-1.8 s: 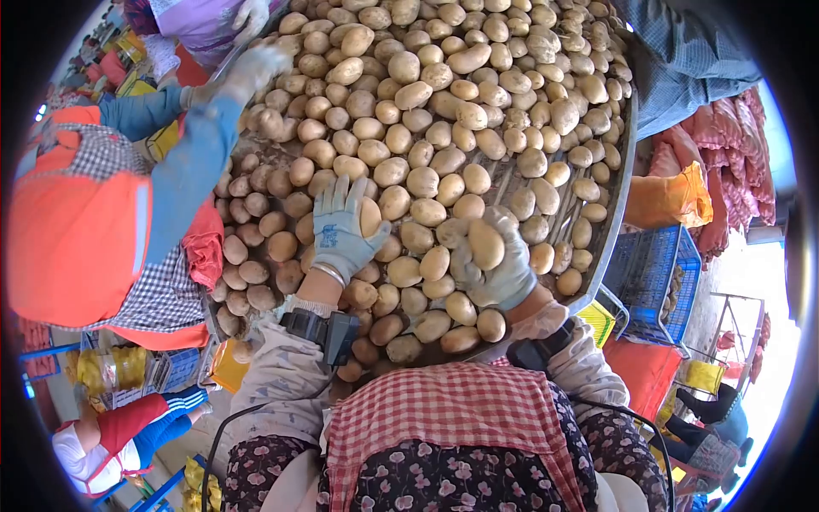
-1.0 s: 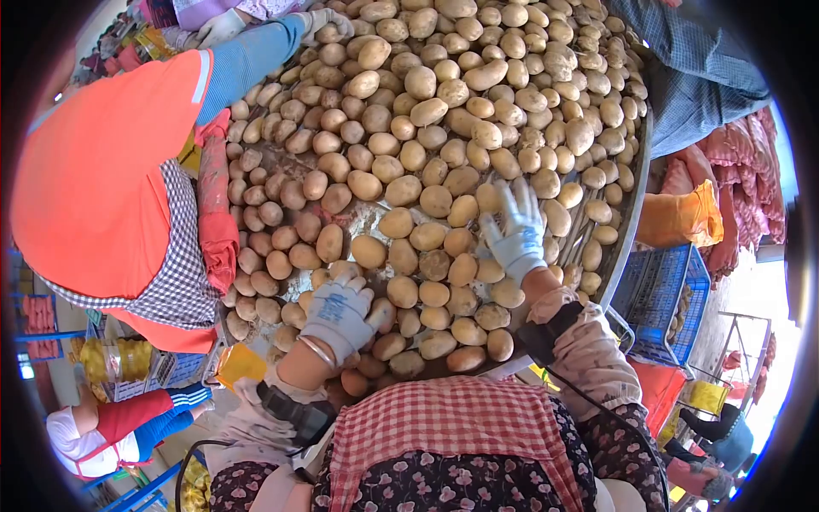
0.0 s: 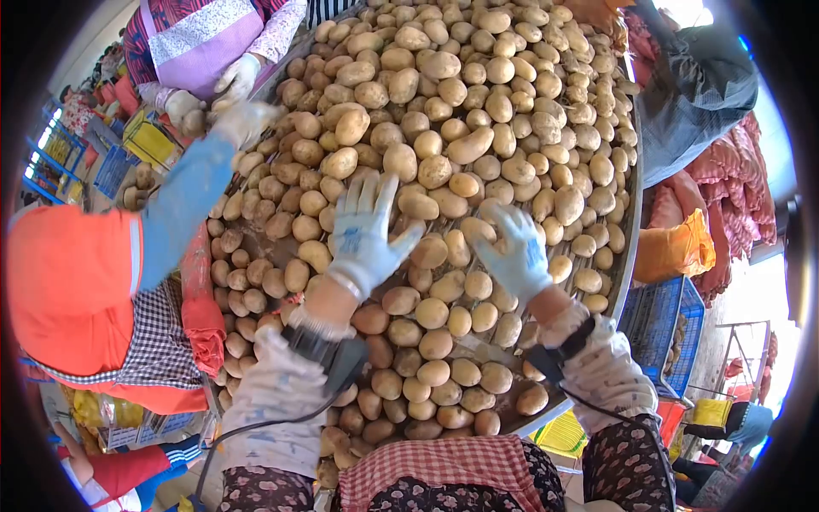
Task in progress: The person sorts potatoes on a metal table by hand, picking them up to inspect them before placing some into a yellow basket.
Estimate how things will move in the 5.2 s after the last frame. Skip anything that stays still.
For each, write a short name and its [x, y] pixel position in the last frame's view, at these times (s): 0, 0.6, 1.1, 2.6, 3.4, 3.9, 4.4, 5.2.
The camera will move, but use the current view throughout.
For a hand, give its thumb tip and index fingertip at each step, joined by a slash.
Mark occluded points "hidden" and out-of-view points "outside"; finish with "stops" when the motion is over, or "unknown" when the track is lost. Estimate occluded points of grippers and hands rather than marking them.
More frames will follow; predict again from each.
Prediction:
large elongated potato: hidden [435, 227] [435, 227] [491, 314] [587, 414] hidden hidden hidden
handful of round potatoes: hidden hidden hidden [530, 320] [606, 419] [589, 433] hidden hidden
left hand: [411, 231]/[397, 182] [390, 335]/[371, 290] [426, 251]/[406, 214] [474, 294]/[475, 295] [438, 356]/[430, 314] [435, 344]/[424, 311] [455, 395]/[447, 360] [413, 401]/[399, 372]
right hand: [476, 243]/[483, 212] [473, 252]/[478, 226] [496, 248]/[497, 249] [565, 294]/[510, 280] [628, 408]/[600, 402] [606, 416]/[593, 418] [664, 422]/[661, 409] [502, 315]/[513, 275]

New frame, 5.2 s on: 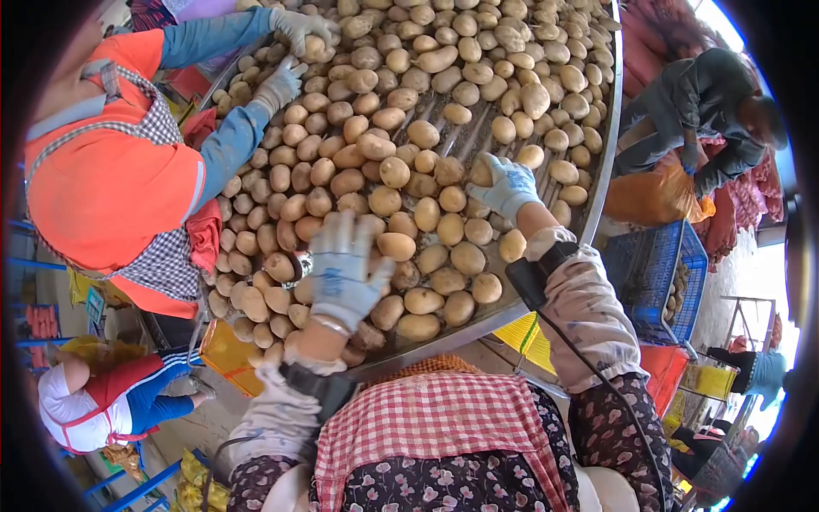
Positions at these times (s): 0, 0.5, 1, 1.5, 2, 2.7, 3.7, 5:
large round potato: [484, 172] [516, 212] [589, 317] hidden hidden hidden hidden hidden
oval tan potato: hidden hidden [521, 186] [521, 186] [602, 266] hidden hidden hidden
rough brown potato: hidden hidden hidden hidden hidden hidden [460, 160] [639, 368]
left hand: [380, 262]/[365, 229] [414, 227]/[413, 193] [398, 272]/[403, 243] [422, 279]/[417, 237] [396, 156]/[378, 123] [391, 244]/[373, 202] [448, 148]/[442, 114] [409, 224]/[408, 186]
right hand: [472, 190]/[482, 156] [535, 180]/[518, 180] [605, 280]/[599, 269] [508, 229]/[517, 199] [610, 251]/[601, 242] [474, 211]/[478, 186] [470, 137]/[442, 133] [653, 370]/[642, 360]

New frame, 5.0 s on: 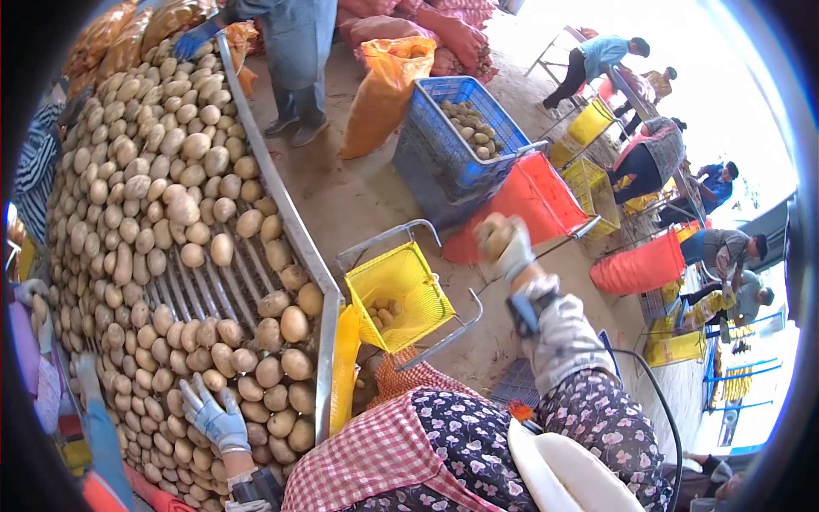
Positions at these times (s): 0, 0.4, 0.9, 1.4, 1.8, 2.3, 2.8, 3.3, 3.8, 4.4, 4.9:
small round potato: hidden hidden hidden [187, 256] [192, 256] [166, 319] hidden hidden hidden hidden hidden
oval tan potato: hidden hidden hidden hidden hidden hidden hidden hidden [190, 333] [200, 312] [227, 283]
left hand: [223, 390]/[194, 373] [257, 378]/[215, 359] [238, 444]/[200, 440] [240, 443]/[204, 437] [202, 413]/[165, 408] [172, 390]/[149, 385] [158, 387]/[153, 384] [147, 375]/[135, 361] [188, 406]/[163, 397] [208, 390]/[172, 379] [194, 392]/[168, 384]
right hand: [505, 221]/[487, 227] [405, 208]/[408, 188] [224, 301]/[206, 269] [186, 263]/[182, 241] [194, 263]/[193, 237] [165, 327]/[168, 318] [179, 340]/[176, 331] [171, 342]/[170, 352] [185, 313]/[176, 339] [193, 279]/[176, 324] [215, 293]/[218, 277]

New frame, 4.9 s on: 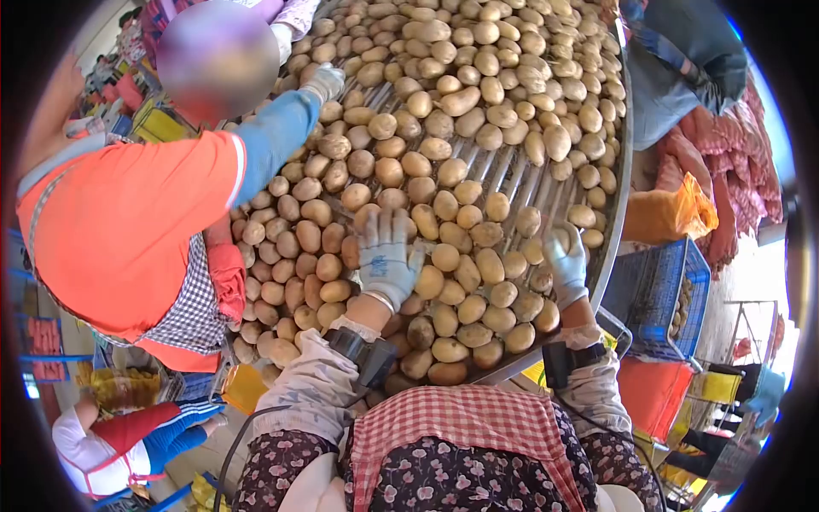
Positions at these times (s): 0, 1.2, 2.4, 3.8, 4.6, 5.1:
handful of large potatoes: hidden hidden hidden hidden [487, 323] [468, 330]
left hand: [422, 251]/[404, 216] [362, 217]/[360, 212] [364, 260]/[337, 231] [359, 291]/[347, 260] [344, 327]/[335, 302] [372, 343]/[364, 321]
right hand: [548, 234]/[549, 223] [541, 247]/[545, 238] [511, 296]/[502, 274] [457, 330]/[462, 299] [503, 281]/[455, 303] [502, 284]/[439, 308]

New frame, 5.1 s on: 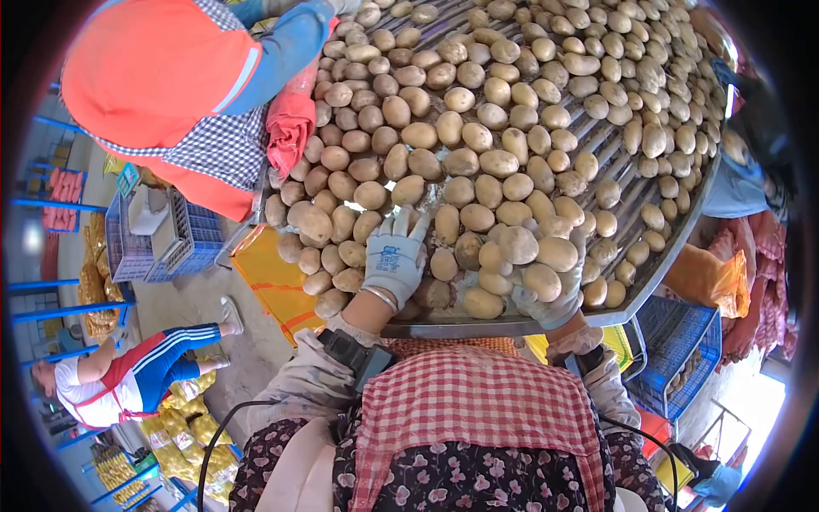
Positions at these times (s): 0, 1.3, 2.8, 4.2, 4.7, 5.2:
handful of large potatoes: [535, 260] [562, 249] [625, 373] hidden hidden hidden
left hand: [424, 242]/[426, 214] [424, 193]/[412, 160] [614, 261]/[609, 236] [422, 253]/[416, 207] [423, 251]/[421, 203] [424, 251]/[425, 206]
right hand: [586, 225]/[520, 220] [601, 228]/[564, 211] [661, 371]/[659, 349] [550, 286]/[588, 251] [555, 283]/[590, 249] [556, 284]/[590, 253]

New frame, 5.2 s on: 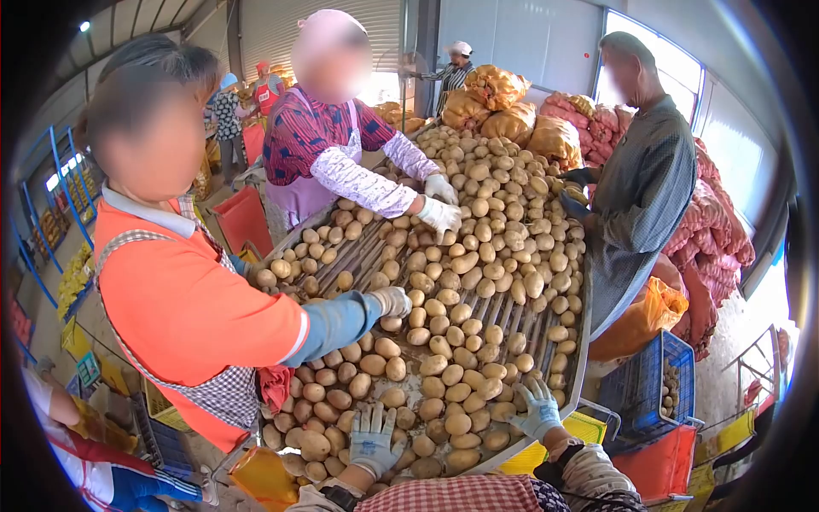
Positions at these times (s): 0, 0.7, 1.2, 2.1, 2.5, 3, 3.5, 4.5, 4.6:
left hand: [403, 440]/[393, 410] [403, 441]/[394, 411] [403, 441]/[394, 410] [444, 434]/[438, 403] [408, 396]/[392, 372] [421, 398]/[399, 372] [436, 417]/[420, 390] [407, 377]/[387, 352] [404, 371]/[382, 349]
right hand: [507, 418]/[520, 386] [507, 418]/[520, 387] [507, 418]/[519, 387] [503, 414]/[511, 377] [502, 414]/[508, 379] [501, 414]/[507, 380] [502, 414]/[507, 381] [480, 409]/[483, 375] [492, 402]/[495, 370]

